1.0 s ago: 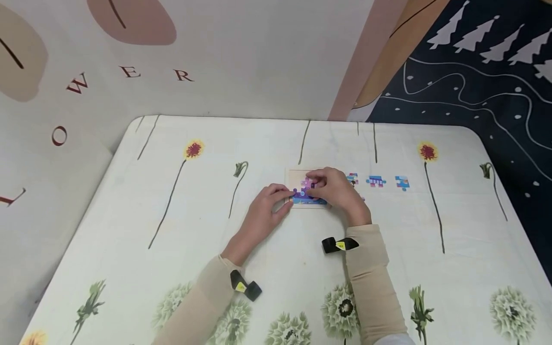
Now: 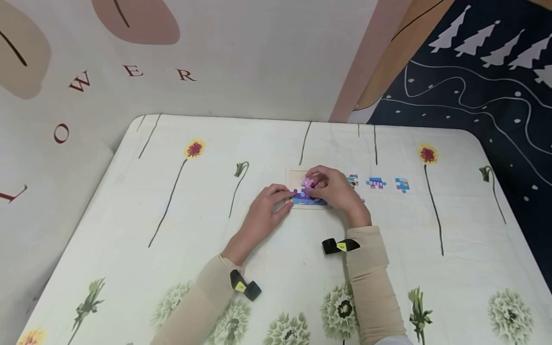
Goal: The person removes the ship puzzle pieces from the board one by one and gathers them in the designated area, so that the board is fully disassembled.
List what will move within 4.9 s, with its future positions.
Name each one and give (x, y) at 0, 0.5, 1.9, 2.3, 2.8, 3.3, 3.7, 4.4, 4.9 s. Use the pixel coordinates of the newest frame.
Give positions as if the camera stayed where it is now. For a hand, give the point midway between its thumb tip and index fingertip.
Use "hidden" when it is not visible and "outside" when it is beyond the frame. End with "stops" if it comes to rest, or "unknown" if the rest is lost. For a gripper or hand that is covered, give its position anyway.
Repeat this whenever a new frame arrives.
pink puzzle piece: (309, 184) (308, 184) (307, 182) (314, 181) (375, 194) (380, 201) stops
right hand: (299, 185) (300, 183) (301, 181) (310, 180) (372, 191) (377, 199) (377, 200) (375, 198) (361, 184)

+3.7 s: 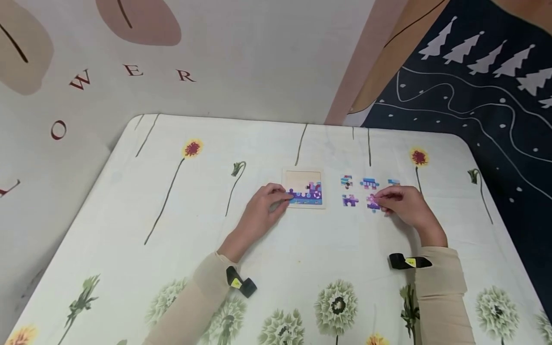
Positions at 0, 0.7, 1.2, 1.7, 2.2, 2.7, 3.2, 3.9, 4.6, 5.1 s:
right hand: (370, 200) (368, 198) (355, 184) (301, 190) (301, 192) (303, 188) (302, 189) (303, 189) (308, 187) (311, 185)

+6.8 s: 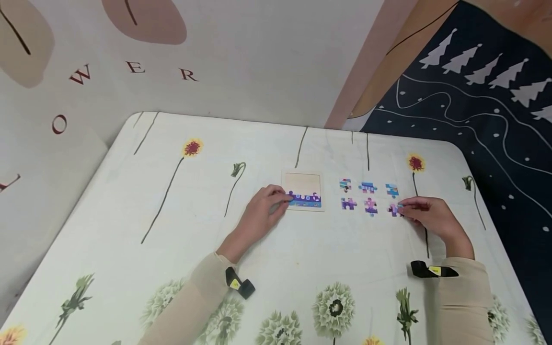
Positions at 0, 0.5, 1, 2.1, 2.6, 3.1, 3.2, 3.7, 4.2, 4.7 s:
left hand: (282, 203) (282, 203) (282, 204) (288, 221) (288, 220) (292, 217) stops
right hand: (394, 208) (394, 208) (364, 178) (286, 193) stops

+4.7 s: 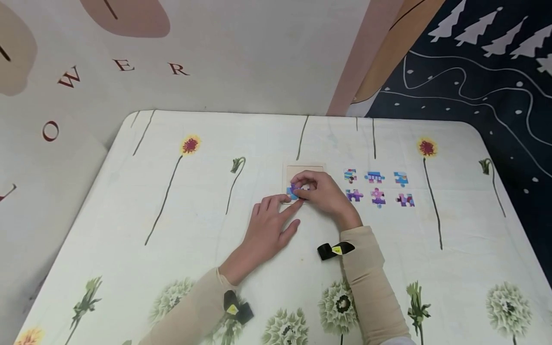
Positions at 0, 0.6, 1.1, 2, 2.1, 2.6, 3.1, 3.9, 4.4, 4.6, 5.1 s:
blue and purple corner puzzle piece: (292, 193) (293, 192) (292, 191) (320, 197) (331, 203) (356, 220) (355, 220) (356, 220) (355, 223) hidden hidden
right hand: (285, 188) (285, 187) (284, 186) (314, 191) (325, 197) (350, 215) (351, 217) (352, 218) (326, 196) (299, 191) (300, 190)

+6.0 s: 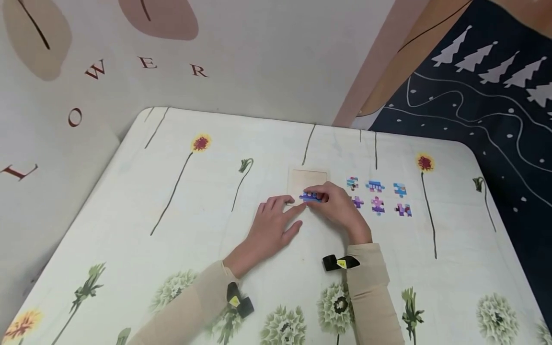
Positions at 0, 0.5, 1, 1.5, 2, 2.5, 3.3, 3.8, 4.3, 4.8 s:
blue puzzle piece with portholes: (309, 197) (309, 196) (309, 196) (309, 196) (309, 196) (309, 194) (373, 211) (378, 224) stops
right hand: (298, 197) (298, 197) (299, 196) (300, 195) (300, 194) (302, 193) (370, 208) (378, 221) stops

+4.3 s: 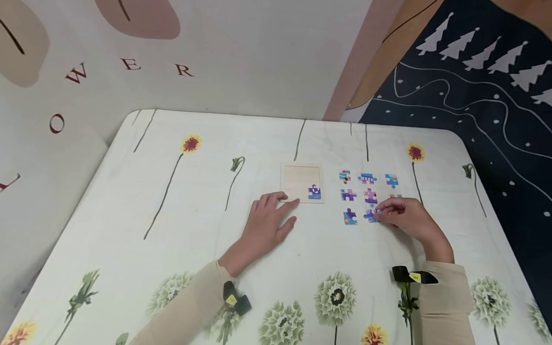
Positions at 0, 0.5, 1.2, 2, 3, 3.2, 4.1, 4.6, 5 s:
corner puzzle piece with life ring: (315, 192) (315, 192) (315, 192) (315, 192) (314, 192) (314, 193) (314, 192) (317, 192) (335, 196)
right hand: (369, 213) (369, 214) (370, 214) (348, 193) (306, 191) (305, 192) (308, 189) (312, 187) (332, 192)

